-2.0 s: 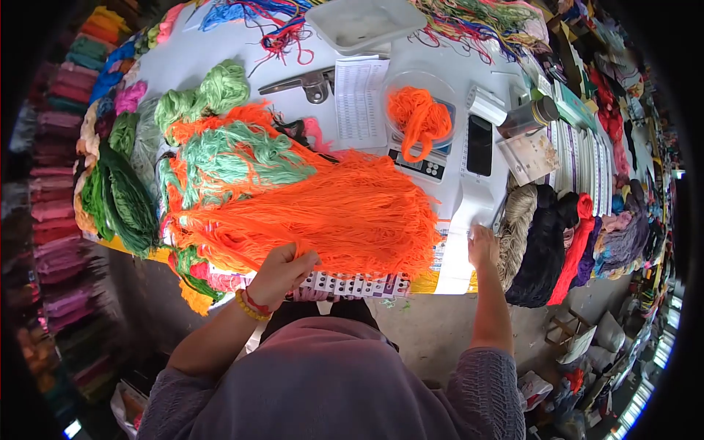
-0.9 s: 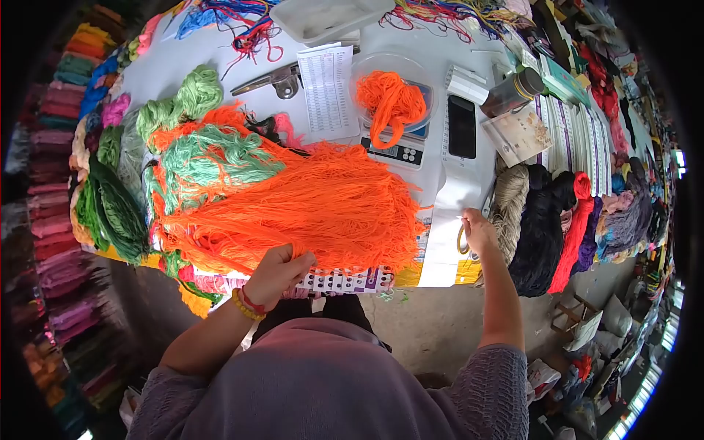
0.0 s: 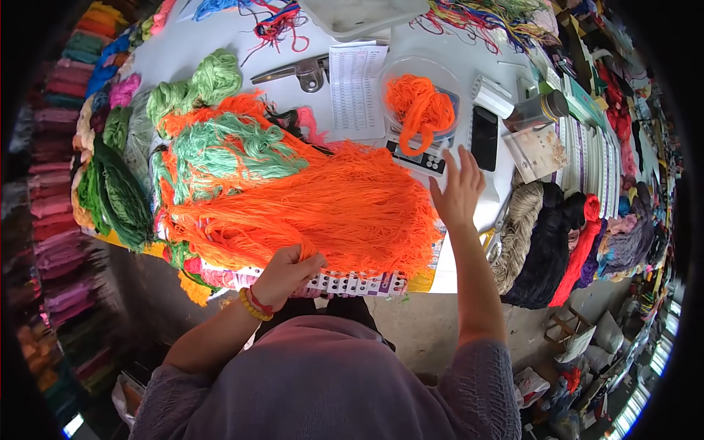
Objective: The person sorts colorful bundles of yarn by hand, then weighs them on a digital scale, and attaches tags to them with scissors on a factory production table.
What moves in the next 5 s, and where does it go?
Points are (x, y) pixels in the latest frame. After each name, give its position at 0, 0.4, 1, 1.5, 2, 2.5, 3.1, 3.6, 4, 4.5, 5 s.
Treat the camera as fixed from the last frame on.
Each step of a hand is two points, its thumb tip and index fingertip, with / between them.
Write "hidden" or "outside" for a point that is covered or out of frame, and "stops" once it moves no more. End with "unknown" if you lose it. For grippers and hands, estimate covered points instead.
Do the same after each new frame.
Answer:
small orange yarn skein: (419, 108) (416, 103) (201, 216) (186, 223) (191, 228) (130, 251) (160, 253) (147, 249) (160, 248) (269, 174) (551, 234)
thin orange yarn hank: (306, 249) (265, 247) (135, 243) (125, 249) (114, 252) hidden hidden hidden hidden (117, 215) (109, 226)
small white number tag: hidden (399, 122) (156, 168) (138, 184) (156, 183) (72, 246) (124, 276) (132, 324) (131, 287) (162, 258) (184, 240)
left hand: (320, 254)/(323, 266) (278, 252)/(283, 263) (146, 252)/(149, 236) (132, 255)/(136, 248) (115, 252)/(121, 254) (81, 304)/(70, 243) (129, 294)/(114, 267) (130, 306)/(140, 303) (133, 295)/(129, 295) (89, 186)/(102, 186) (44, 217)/(47, 217)
right hand: (437, 178)/(448, 152) (417, 143)/(407, 121) (153, 229)/(175, 170) (139, 243)/(155, 188) (162, 236)/(176, 179) (125, 313)/(63, 263) (131, 276)/(132, 278) (132, 325)/(108, 321) (141, 290)/(129, 288) (261, 144)/(270, 193) unknown

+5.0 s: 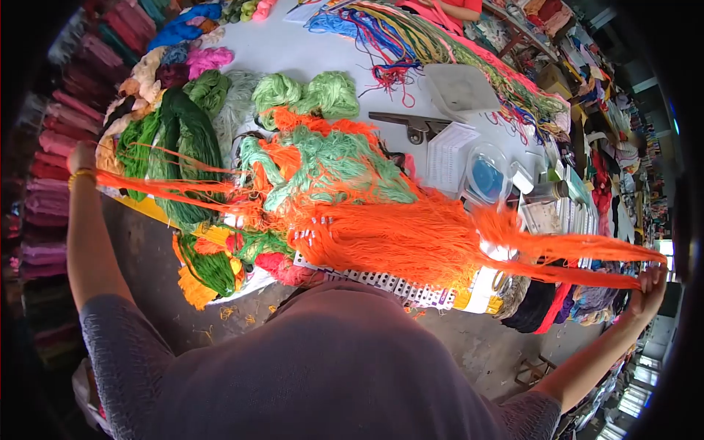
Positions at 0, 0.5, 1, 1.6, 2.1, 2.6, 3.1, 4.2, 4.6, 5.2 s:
large orange yarn bundle: (385, 240) (385, 240) (381, 233) (394, 233) (406, 233) (474, 239) (520, 256) (180, 290) (212, 261) (164, 266)
small orange yarn skein: (561, 255) (423, 221) hidden hidden hidden hidden hidden hidden hidden hidden
thin orange yarn hank: (165, 189) (196, 180) (224, 202) (239, 208) (231, 205) (218, 214) (115, 254) (166, 395) (193, 386) (201, 376)
small white number tag: (377, 226) (358, 221) hidden hidden hidden hidden hidden hidden hidden hidden
left hand: (85, 140)/(88, 143) (243, 183)/(252, 187) (292, 227)/(290, 236) (314, 247)/(314, 249) (277, 229)/(285, 227) (190, 203)/(197, 201) (35, 259)/(39, 249) (157, 398)/(159, 395) (189, 395)/(190, 392) (207, 388)/(209, 386)
right hand: (663, 266)/(659, 265) (359, 227)/(362, 221) (320, 236)/(345, 220) (314, 241)/(341, 220) (365, 242)/(380, 218) (503, 241)/(514, 193) unknown

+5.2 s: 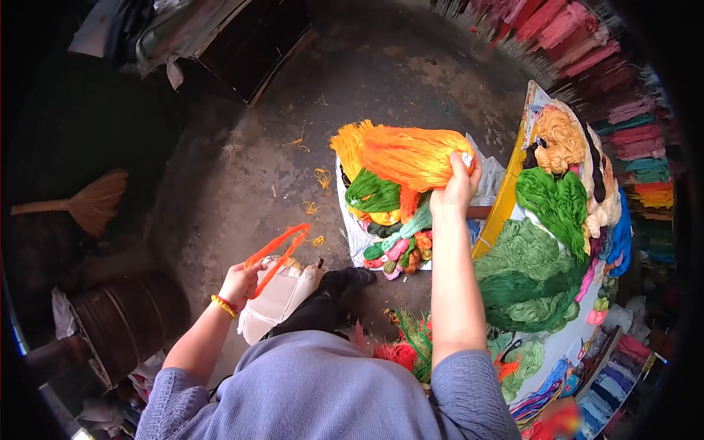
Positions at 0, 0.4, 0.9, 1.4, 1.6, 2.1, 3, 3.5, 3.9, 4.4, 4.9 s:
large orange yarn bundle: (416, 156) (407, 191) stops
thin orange yarn hank: (277, 255) (300, 252) (445, 300) (522, 426) outside outside outside (517, 411) (480, 385) (501, 311) (500, 222)
left hand: (258, 264)/(264, 270) (293, 269)/(296, 275) (427, 304)/(431, 321) (530, 405)/(523, 420) (554, 432)/outside (561, 437)/(554, 437) (498, 437)/(486, 431) (543, 331)/(526, 342) (497, 314)/(480, 310) (469, 281)/(466, 275) (475, 193)/(473, 191)
right hand: (454, 155)/(468, 150) (398, 252)/(403, 250) (429, 322)/(426, 315) (450, 402)/(461, 397) (514, 423)/(523, 424) outside/(489, 436) (504, 424)/(510, 415) (485, 382)/(467, 375) (443, 363)/(440, 359) (426, 372)/(424, 369) (421, 368)/(420, 366)

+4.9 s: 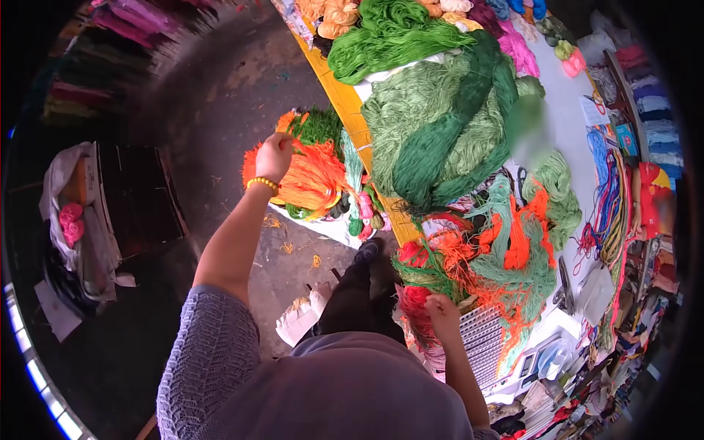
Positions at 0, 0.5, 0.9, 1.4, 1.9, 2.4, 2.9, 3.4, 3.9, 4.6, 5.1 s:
thin orange yarn hank: (299, 148) (354, 179) (354, 179) hidden hidden hidden hidden hidden hidden hidden hidden
dark green yarn hank: (456, 126) (456, 126) (456, 126) (480, 114) (471, 114) (520, 120) (620, 342) (555, 409) (514, 404) (544, 421) (549, 403)
yellow-handled scissors: hidden hidden hidden hidden hidden hidden hidden outside (499, 421) outside outside
left hand: (289, 142)/(290, 140) (377, 243)/(372, 217) (358, 265)/(357, 260) (457, 143)/(442, 117) (451, 109)/(447, 106) (542, 120)/(552, 128) (631, 326)/(648, 306) unknown
right hand: (429, 301)/(429, 299) (426, 297)/(425, 296) (426, 296)/(425, 294) (441, 307)/(440, 306) (460, 269)/(459, 269) (523, 178)/(532, 159) unknown

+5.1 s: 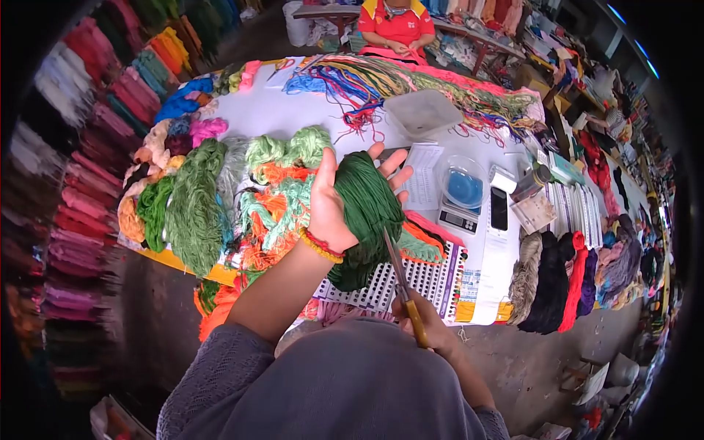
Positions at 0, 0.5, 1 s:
dark green yarn hank: (365, 214) (361, 218) (371, 229)
yellow-handled scissors: (403, 286) (391, 294) (387, 298)
left hand: (329, 148)/(385, 145) (321, 154)/(380, 149) (340, 170)/(391, 171)
right hand: (398, 326)/(401, 314) (394, 328)/(395, 321) (380, 321)/(397, 305)

